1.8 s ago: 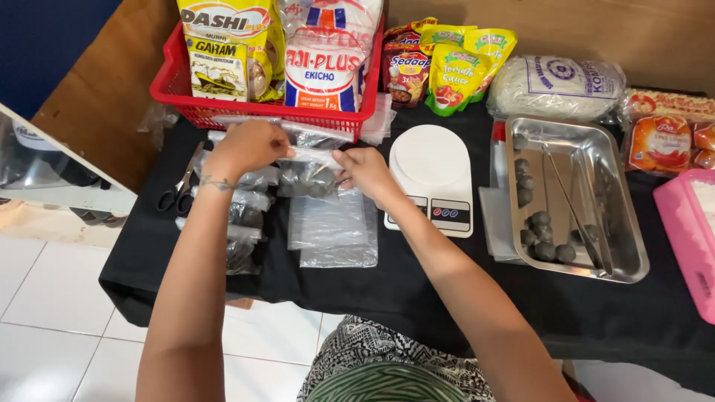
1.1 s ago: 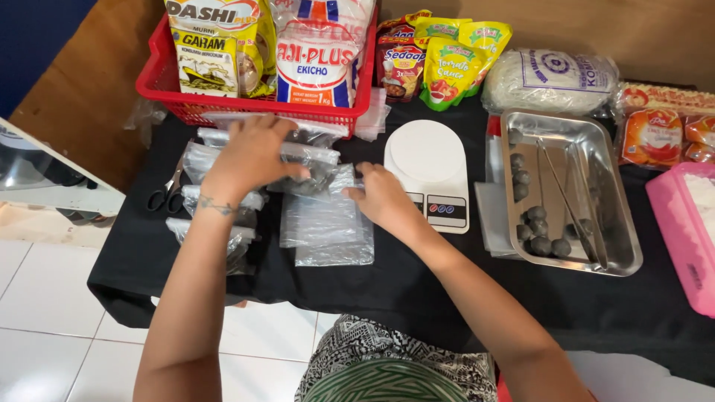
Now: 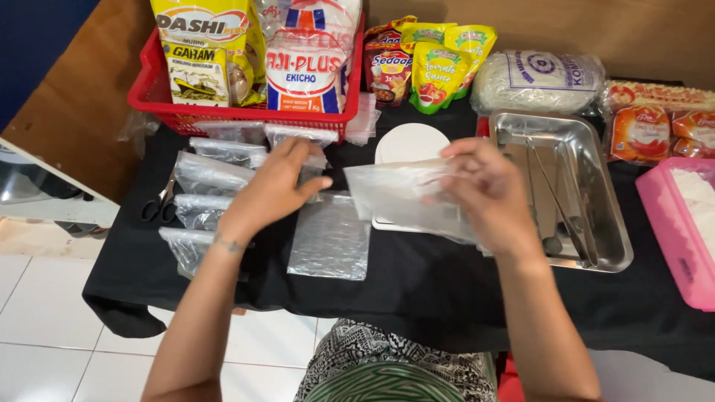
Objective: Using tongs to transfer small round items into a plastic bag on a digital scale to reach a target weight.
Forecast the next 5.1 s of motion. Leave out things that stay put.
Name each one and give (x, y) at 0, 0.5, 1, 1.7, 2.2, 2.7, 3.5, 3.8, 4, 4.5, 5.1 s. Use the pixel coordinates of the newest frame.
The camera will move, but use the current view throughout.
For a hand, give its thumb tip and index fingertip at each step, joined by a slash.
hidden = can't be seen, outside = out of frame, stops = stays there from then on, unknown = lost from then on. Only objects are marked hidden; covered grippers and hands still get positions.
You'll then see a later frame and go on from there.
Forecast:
clear plastic bag: (413, 197) (434, 279) (408, 239) (415, 236) (394, 241) (413, 233) (450, 142) (444, 144) (440, 152) (428, 147) (425, 153)
left hand: (328, 187)/(322, 156) (394, 212)/(416, 193) (356, 178)/(360, 158) (430, 259)/(418, 243) (461, 297)/(459, 284) (434, 260)/(437, 262) (434, 137)/(430, 139) (419, 143)/(425, 148) (421, 152)/(426, 144) (421, 162)/(406, 125) (409, 149)/(402, 126)
right hand: (440, 179)/(440, 153) (473, 300)/(454, 279) (477, 301)/(481, 265) (521, 265)/(520, 260) (461, 285)/(470, 290) (459, 275)/(460, 263) (498, 191)/(518, 141) (468, 141)/(469, 134) (480, 133)/(483, 124) (444, 156)/(468, 119) (432, 163)/(450, 150)

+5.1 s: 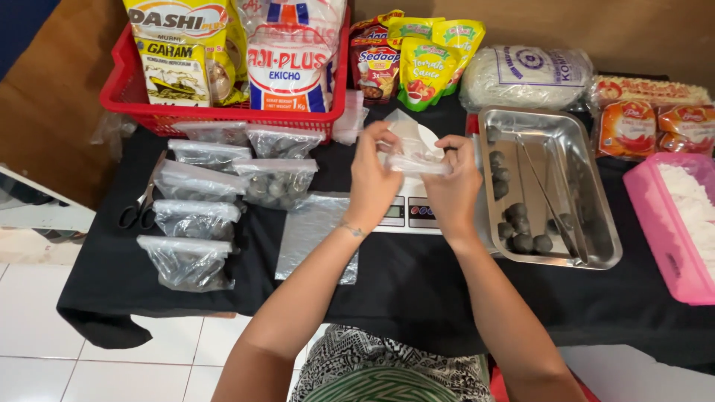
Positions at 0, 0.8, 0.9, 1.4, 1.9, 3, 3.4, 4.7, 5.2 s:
clear plastic bag: (413, 151) (399, 147) (396, 151) (421, 158) (422, 158) (427, 144) (419, 142) (420, 143) (413, 143)
left hand: (397, 147)/(390, 123) (386, 147)/(377, 118) (368, 136)/(365, 118) (386, 160)/(405, 145) (384, 155)/(405, 147) (406, 154)/(417, 146) (399, 148)/(408, 139) (406, 155)/(394, 123) (401, 151)/(385, 114)
right hand: (421, 160)/(439, 147) (403, 174)/(424, 152) (408, 175)/(421, 156) (438, 151)/(438, 167) (450, 155)/(444, 156) (427, 148)/(427, 148) (415, 150)/(423, 144) (452, 143)/(465, 127) (441, 154)/(448, 125)

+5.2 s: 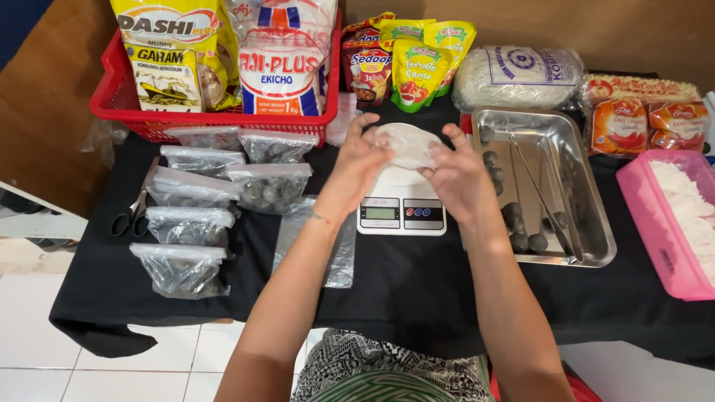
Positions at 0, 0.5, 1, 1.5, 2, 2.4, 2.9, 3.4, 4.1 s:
clear plastic bag: (407, 146) (417, 157) (418, 160) (415, 157) (435, 157) (424, 152) (416, 152) stops
left hand: (395, 154)/(378, 118) (394, 169)/(395, 146) (399, 160)/(408, 158) (378, 171)/(389, 161) (408, 169)/(424, 170) (399, 161)/(415, 152) (395, 163)/(414, 151) (396, 161)/(412, 152) (394, 158)/(406, 147)
right hand: (434, 156)/(441, 127) (448, 170)/(447, 142) (426, 172)/(430, 140) (436, 158)/(431, 148) (460, 149)/(463, 131) (416, 153)/(418, 152) (427, 155)/(417, 154) (408, 160)/(410, 151) (433, 162)/(414, 150)

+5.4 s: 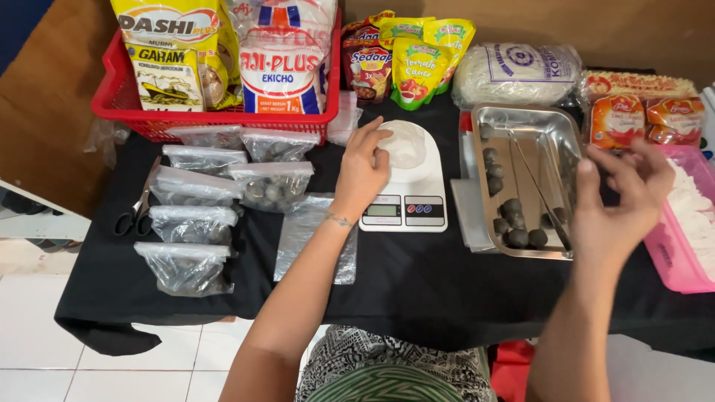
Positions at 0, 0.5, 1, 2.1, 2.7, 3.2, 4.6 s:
metal tongs: (546, 192) (549, 192) (547, 190) (665, 138) (628, 136) (623, 135) (519, 180)
right hand: (587, 163)/(592, 149) (548, 223)/(598, 200) (539, 213)/(569, 220) (598, 192)/(605, 205) (580, 187)/(584, 203) (579, 186)/(584, 201) (529, 205)/(540, 233)

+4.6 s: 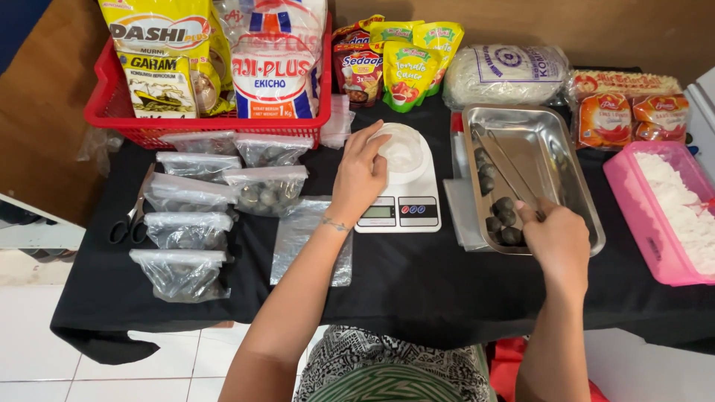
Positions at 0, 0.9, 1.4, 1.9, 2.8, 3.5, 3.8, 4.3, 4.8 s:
metal tongs: (512, 179) (526, 173) (517, 181) (479, 235) (411, 240) (456, 187) (492, 249) (467, 293) (480, 263)
small dark ball: (478, 132) (492, 115) (466, 105) (420, 234) (420, 234) (420, 234) (420, 234) (420, 234) (431, 204)
right hand: (521, 203)/(533, 231) (537, 209)/(553, 200) (532, 233)/(556, 213) (495, 272)/(510, 249) (428, 287)/(451, 266) (449, 244)/(479, 236) (510, 297)/(520, 274) (497, 344)/(507, 316) (508, 315)/(518, 293)

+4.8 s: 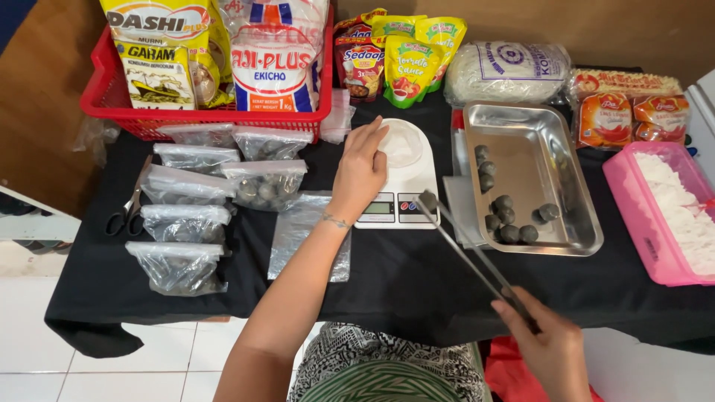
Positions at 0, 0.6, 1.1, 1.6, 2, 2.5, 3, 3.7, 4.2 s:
metal tongs: (476, 261) (440, 192) (435, 190) (435, 190) (434, 190) (439, 186) (453, 187) (591, 242) (599, 260)
small dark ball: (427, 201) (398, 128) (397, 131) (399, 131) (393, 146) stops
right hand: (502, 313)/(513, 292) (455, 241)/(472, 224) (447, 234)/(472, 220) (447, 232)/(471, 220) (447, 232)/(471, 219) (451, 236)/(475, 222) (465, 245)/(483, 225) (597, 283)/(612, 284) (606, 298)/(631, 312)

